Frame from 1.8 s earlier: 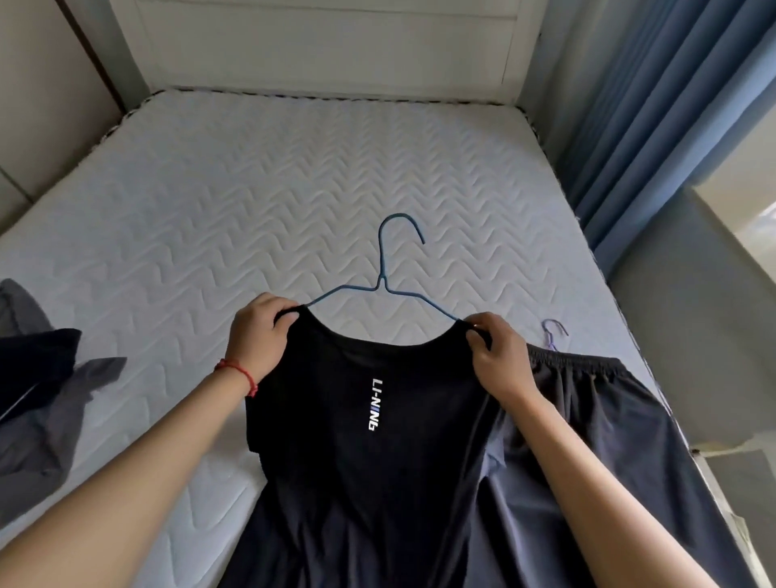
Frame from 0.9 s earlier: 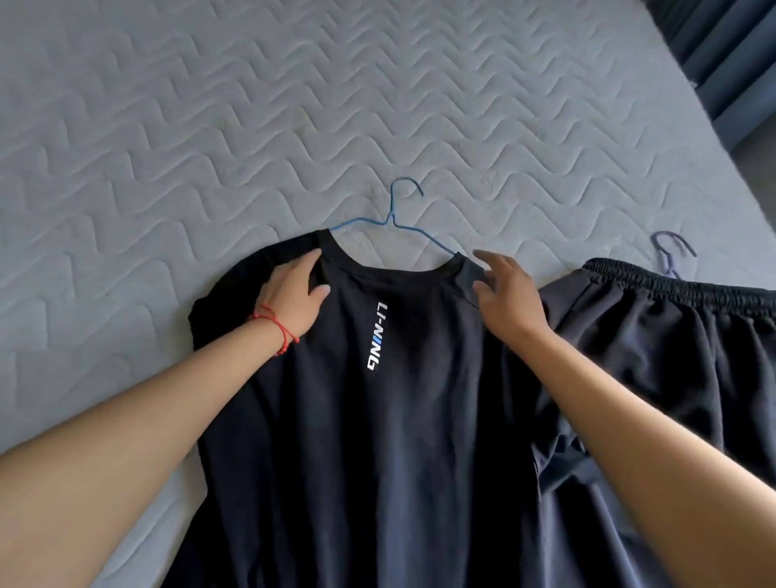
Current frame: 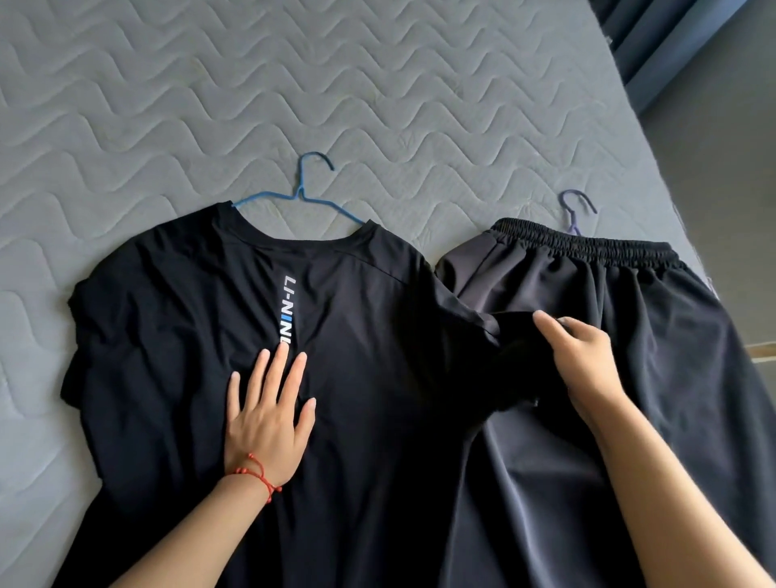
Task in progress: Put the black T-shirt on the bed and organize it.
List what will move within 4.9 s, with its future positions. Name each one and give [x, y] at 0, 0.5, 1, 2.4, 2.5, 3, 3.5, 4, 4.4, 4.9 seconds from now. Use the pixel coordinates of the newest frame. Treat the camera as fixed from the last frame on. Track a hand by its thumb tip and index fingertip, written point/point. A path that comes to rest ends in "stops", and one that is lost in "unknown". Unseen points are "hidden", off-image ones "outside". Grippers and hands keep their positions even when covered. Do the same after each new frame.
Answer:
black T-shirt on a blue hanger: [279, 430] [273, 437] [277, 450] [290, 436] [293, 432] [302, 429] [319, 427] [286, 433] [295, 434] [292, 436]
left hand: [309, 399]/[297, 357] [308, 398]/[297, 358] [308, 402]/[295, 362] [49, 364]/[49, 351] [77, 350]/[82, 344] [135, 317]/[145, 310] [195, 295]/[192, 325] outside/[20, 326] outside outside
right hand: [529, 313]/[533, 338] [513, 410]/[516, 417] [568, 429]/[580, 437] [301, 381]/[312, 351] stops

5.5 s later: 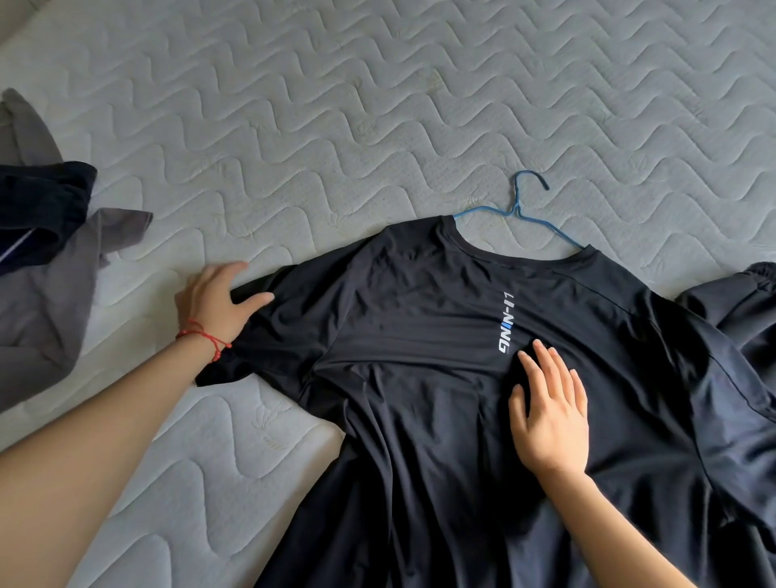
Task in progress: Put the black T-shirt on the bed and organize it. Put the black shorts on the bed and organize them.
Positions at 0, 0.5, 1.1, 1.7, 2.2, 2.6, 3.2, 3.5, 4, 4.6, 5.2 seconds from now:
black T-shirt on a blue hanger: [503, 436] [499, 437] [473, 469] [462, 533] [455, 550] [458, 579] outside [455, 578] outside stops
left hand: [271, 294]/[245, 267] [249, 249]/[241, 232] [316, 471]/[304, 439] [215, 570]/outside outside outside outside outside outside outside outside
right hand: [517, 384]/[521, 357] [521, 386]/[523, 358] [570, 542]/[578, 512] outside outside outside outside outside outside outside outside

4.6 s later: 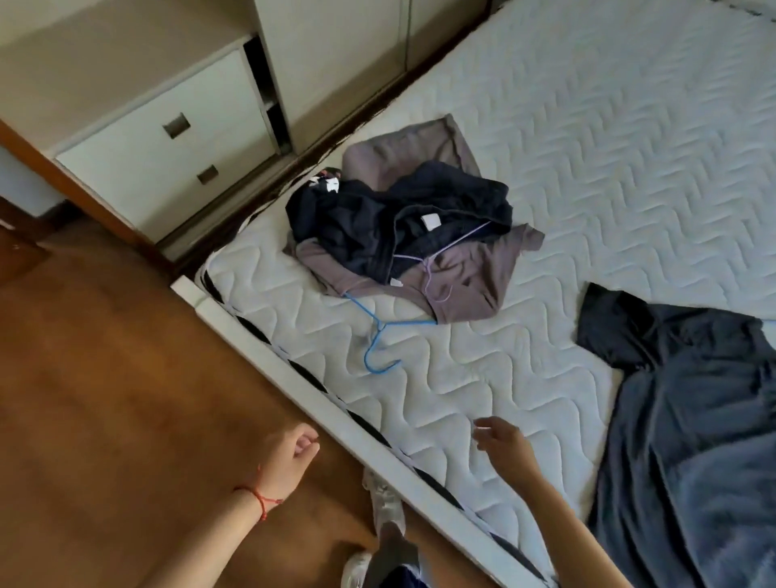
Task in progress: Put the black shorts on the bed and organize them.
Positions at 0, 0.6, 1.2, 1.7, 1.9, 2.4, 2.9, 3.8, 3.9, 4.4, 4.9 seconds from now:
black shorts on a purple hanger: [394, 221] [394, 221] [396, 214] [399, 206] [396, 200] [347, 119] [243, 109] hidden hidden hidden hidden
left hand: [314, 446]/[317, 443] [373, 289]/[370, 265] [371, 284]/[372, 259] [363, 277]/[368, 254] [354, 225]/[357, 209] outside unknown
right hand: [476, 436]/[470, 430] [492, 230]/[489, 212] [489, 241]/[483, 234] [486, 234]/[481, 232] [486, 201]/[485, 205] [544, 102]/[541, 104] outside unknown

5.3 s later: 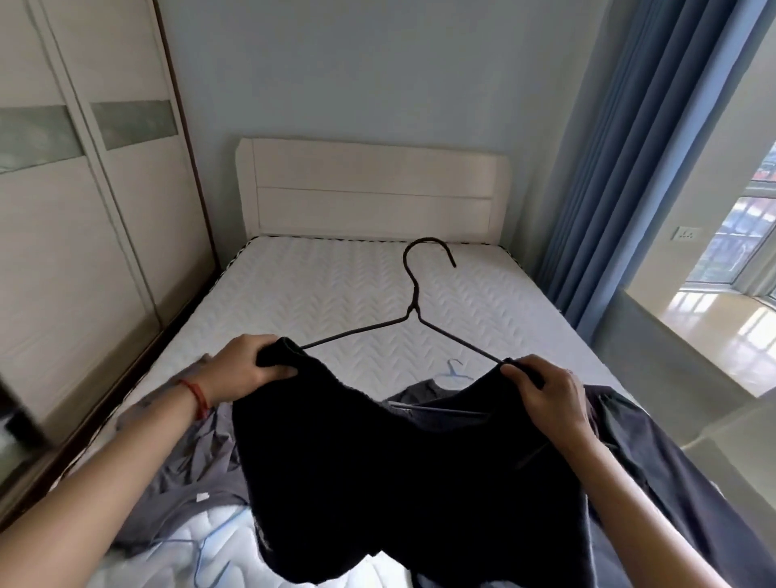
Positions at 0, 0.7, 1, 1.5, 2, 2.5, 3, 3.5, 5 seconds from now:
black shorts on a purple hanger: [406, 485] [345, 443] [337, 420] [348, 438] [346, 458] [350, 460] [349, 460] [350, 459] [347, 465]
left hand: [300, 373]/[295, 363] [286, 374]/[282, 371] [294, 358]/[289, 356] [297, 421]/[293, 418] [271, 529]/[245, 516] [291, 540]/[271, 526] [239, 528]/[232, 526] [234, 534]/[218, 525] [308, 567]/[309, 572]
right hand: [503, 364]/[504, 368] [411, 385]/[406, 377] [394, 369]/[392, 364] [373, 417]/[372, 410] [325, 521]/[329, 527] [325, 535]/[332, 543] [329, 539]/[333, 546] [334, 536]/[342, 539] [389, 544]/[402, 550]

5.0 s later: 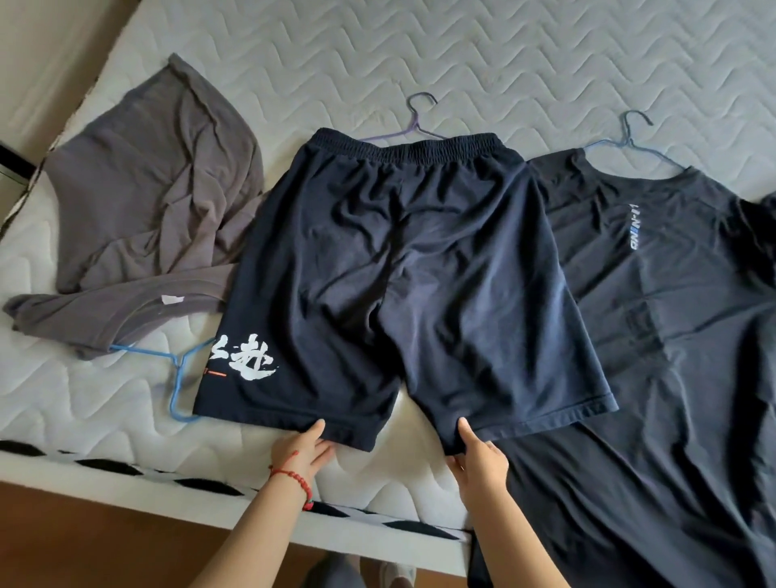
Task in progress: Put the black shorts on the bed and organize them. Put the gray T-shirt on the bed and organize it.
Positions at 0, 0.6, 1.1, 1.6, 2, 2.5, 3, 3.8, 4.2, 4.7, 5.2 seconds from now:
black shorts on a purple hanger: [400, 285] [340, 203] stops
gray T-shirt on a blue hanger: [145, 212] [145, 212] [145, 212] [158, 206] [129, 206] outside outside hidden hidden outside [160, 213]
left hand: [328, 421]/[329, 425] [207, 412]/[211, 411] [89, 370]/[96, 333] [91, 349]/[89, 338] outside outside unknown
right hand: [453, 424]/[474, 447] [328, 424]/[317, 431] [193, 348]/[190, 344] [184, 358]/[177, 352] [102, 338]/[107, 337] outside unknown

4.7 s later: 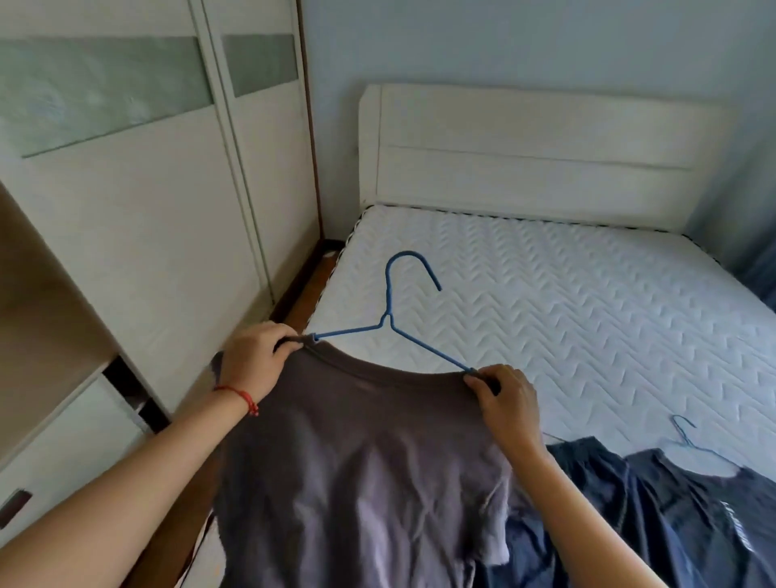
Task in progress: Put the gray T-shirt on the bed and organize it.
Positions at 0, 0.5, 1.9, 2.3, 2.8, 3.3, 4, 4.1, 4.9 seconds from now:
gray T-shirt on a blue hanger: [364, 497] [370, 512] [374, 496] [373, 501] [372, 496] [372, 496] [372, 496] [377, 488] [358, 477]
left hand: [295, 339]/[296, 337] [336, 382]/[332, 381] [396, 485]/[383, 478] [400, 488]/[386, 470] [382, 504]/[376, 483] [268, 453]/[257, 445] [308, 439]/[294, 432] [307, 434]/[289, 423] [223, 410]/[219, 415]
right hand: [470, 373]/[471, 376] [441, 402]/[444, 402] [511, 460]/[512, 466] [523, 491]/[524, 515] [508, 522]/[517, 507] [371, 515]/[376, 501] stops

